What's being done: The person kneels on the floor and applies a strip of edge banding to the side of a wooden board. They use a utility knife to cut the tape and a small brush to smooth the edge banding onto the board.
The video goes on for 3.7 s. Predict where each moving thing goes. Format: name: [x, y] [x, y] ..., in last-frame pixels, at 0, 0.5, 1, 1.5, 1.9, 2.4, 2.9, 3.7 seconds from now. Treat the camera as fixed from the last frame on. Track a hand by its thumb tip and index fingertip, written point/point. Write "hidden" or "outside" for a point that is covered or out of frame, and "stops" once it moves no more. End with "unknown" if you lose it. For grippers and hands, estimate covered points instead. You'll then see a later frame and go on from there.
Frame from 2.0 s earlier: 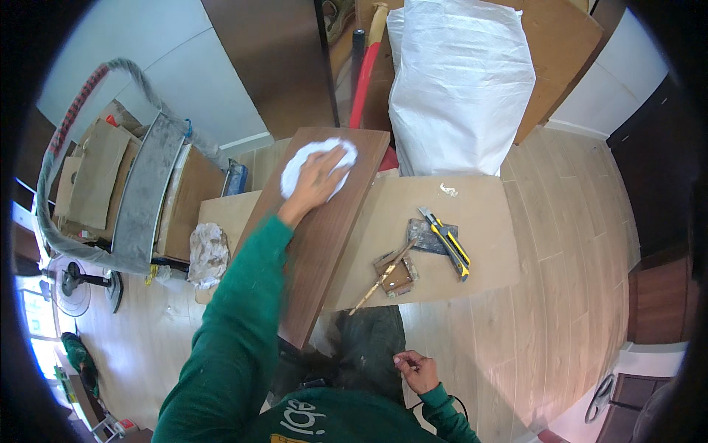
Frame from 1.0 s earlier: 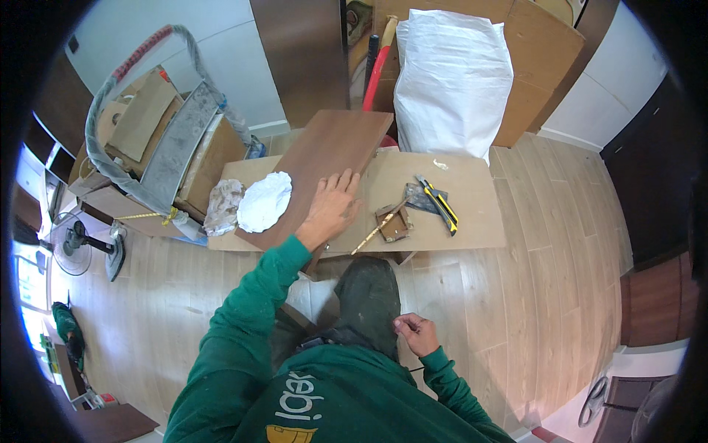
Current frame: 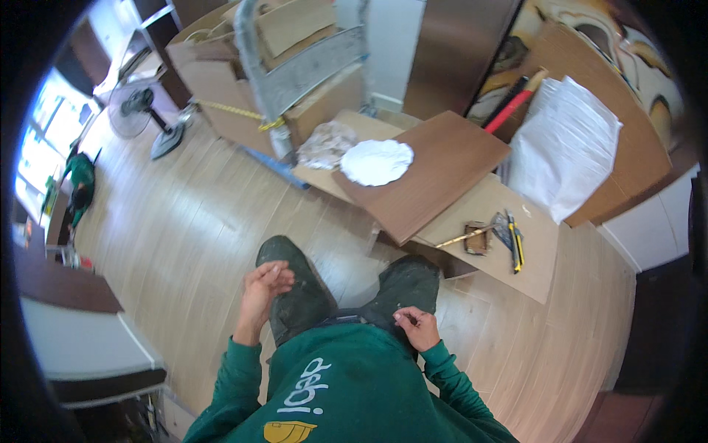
left hand: [280, 264]/[288, 262] [287, 244]/[312, 241] [308, 186]/[307, 202] [314, 139]/[311, 136] [276, 265]/[257, 248] [233, 278]/[230, 286] [199, 344]/[204, 345] [201, 424]/[199, 435]
right hand: [398, 315]/[397, 313] [395, 323]/[393, 322] [415, 317]/[412, 317] [426, 320]/[423, 321] [421, 322]/[424, 319] [404, 309]/[414, 302] [403, 317]/[420, 301] [390, 297]/[390, 291]

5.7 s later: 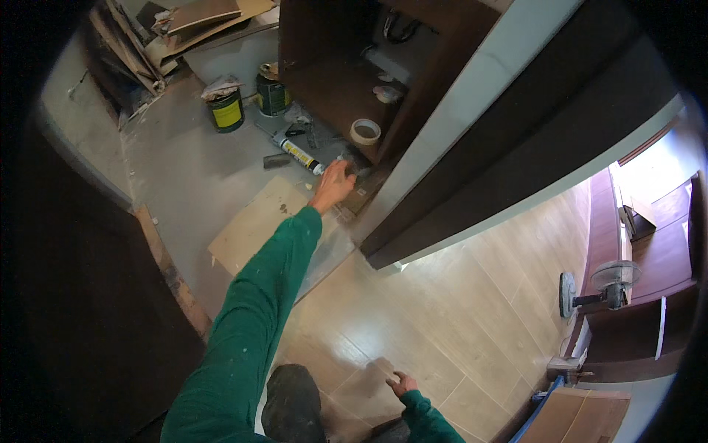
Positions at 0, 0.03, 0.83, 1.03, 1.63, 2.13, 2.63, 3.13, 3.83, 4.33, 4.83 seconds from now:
roll of masking tape: [365, 132] [365, 132] [330, 157] [294, 261] outside outside outside outside outside stops
left hand: [349, 176]/[345, 166] [353, 170]/[349, 161] [334, 180]/[326, 174] [293, 264]/[281, 259] outside outside outside outside outside outside outside
right hand: [384, 377]/[394, 370] [389, 381]/[399, 374] outside outside outside outside outside outside outside outside outside

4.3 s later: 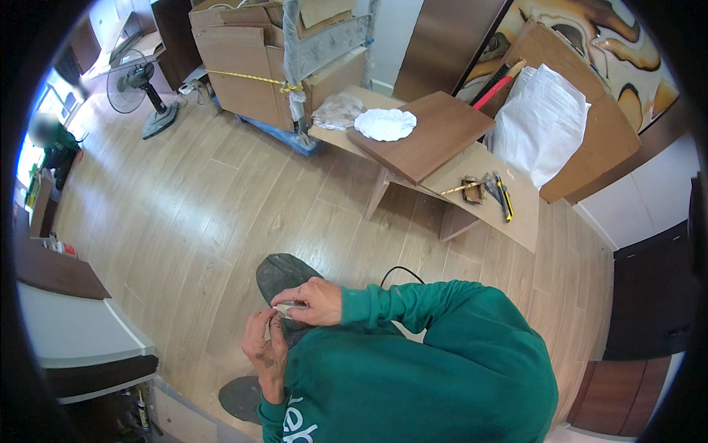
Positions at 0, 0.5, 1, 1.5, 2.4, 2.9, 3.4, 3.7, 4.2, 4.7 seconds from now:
stained rag with blue mark: [337, 112] [337, 112] [337, 112] [338, 109] [349, 84] [310, 114] [335, 138] [333, 81] [489, 81] [523, 179]
roll of masking tape: [287, 311] [274, 322] [250, 326] [256, 352] [256, 333] [257, 316] [259, 315] [259, 315] [271, 290] [277, 270]
left hand: [274, 316]/[271, 310] [254, 325]/[249, 321] [239, 323]/[248, 317] [242, 347]/[251, 344] [243, 331]/[250, 328] [247, 313]/[255, 312] [251, 313]/[255, 308] [248, 310]/[257, 308] [259, 284]/[269, 285] [268, 262]/[276, 264]
right hand: [292, 315]/[277, 302] [281, 326]/[262, 307] [268, 269]/[262, 249] [332, 123]/[333, 112] [354, 77]/[353, 76] [364, 101]/[335, 81] [401, 125]/[384, 88] [349, 129]/[325, 107] [512, 87]/[515, 77] [529, 181]/[532, 172]

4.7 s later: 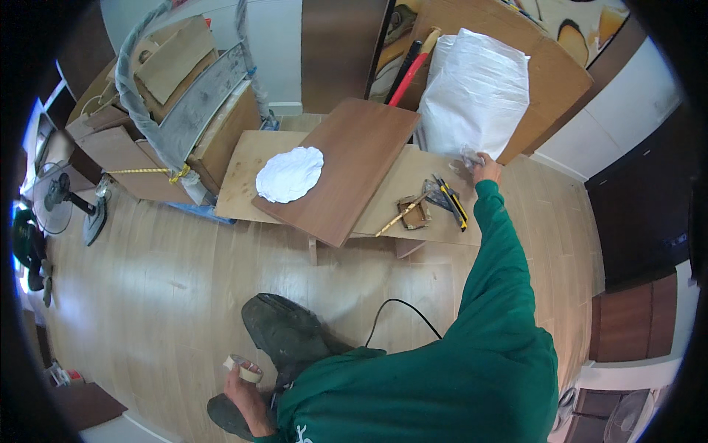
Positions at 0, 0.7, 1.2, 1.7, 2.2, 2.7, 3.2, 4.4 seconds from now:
stained rag with blue mark: [470, 165] [432, 217] hidden hidden hidden hidden hidden hidden
roll of masking tape: [243, 369] [228, 358] [232, 413] [239, 436] outside outside outside outside
left hand: [232, 365]/[241, 362] [252, 369]/[235, 355] [260, 423]/[233, 411] outside outside outside outside outside
right hand: [477, 166]/[478, 154] [314, 291]/[303, 284] [251, 405]/[243, 401] [254, 433]/[247, 430] [249, 440]/[230, 434] outside outside outside

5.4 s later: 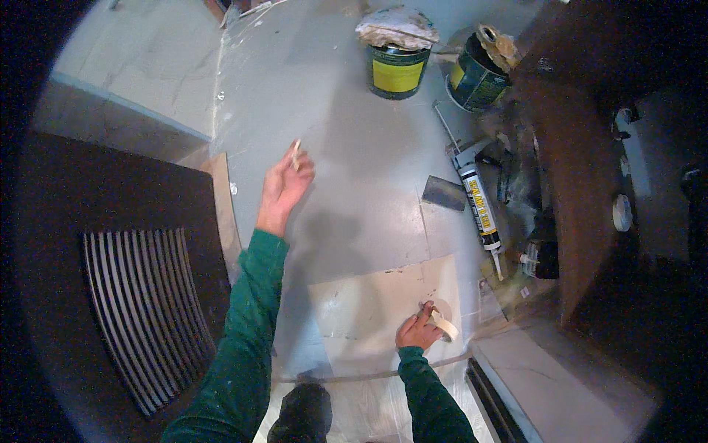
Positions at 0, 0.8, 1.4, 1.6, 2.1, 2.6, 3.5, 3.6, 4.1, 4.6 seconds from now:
roll of masking tape: [442, 324] [434, 330] [433, 329] [432, 330] [434, 329] [433, 330] [433, 329] [433, 330] [436, 320] [404, 374]
round brown-stained rag: [396, 29] [409, 33] [410, 48] [403, 183] [381, 230] [381, 230] [375, 167] [381, 91] [390, 38] [390, 38]
left hand: [290, 155]/[296, 147] [398, 39]/[383, 34] [391, 54]/[378, 41] [384, 183]/[377, 170] [393, 106]/[385, 99] [389, 31]/[385, 25] [374, 166]/[367, 148] [378, 94]/[370, 79] [361, 169]/[369, 181] [335, 386]/[339, 383]
right hand: [414, 317]/[432, 302] [407, 320]/[423, 305] [407, 318]/[424, 302] [406, 319]/[424, 303] [409, 318]/[421, 305] [408, 319]/[423, 304] [406, 319]/[423, 303] [406, 318]/[424, 303] [409, 314]/[423, 300] [378, 384]/[382, 368]

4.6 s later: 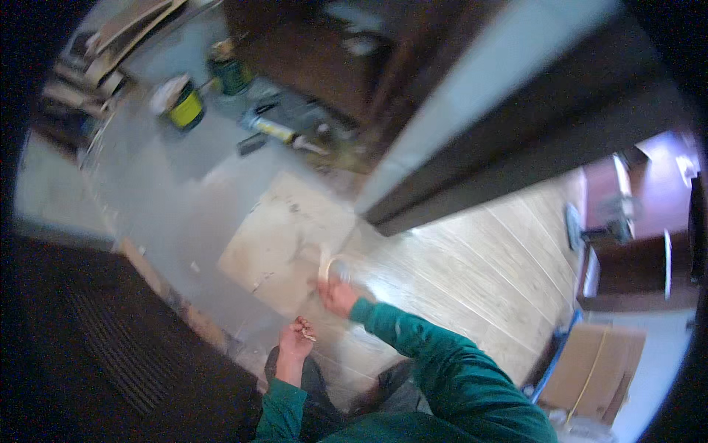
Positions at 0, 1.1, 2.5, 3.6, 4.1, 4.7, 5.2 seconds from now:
roll of masking tape: [331, 269] outside hidden [515, 424] [514, 438] outside outside
left hand: [300, 328]/[299, 322] [378, 401]/[383, 394] [508, 426]/[514, 420] [520, 405]/[516, 411] [514, 431]/[513, 425] outside outside
right hand: [320, 292]/[312, 279] outside [506, 434]/[501, 432] [510, 417]/[511, 413] outside/[514, 440] outside outside

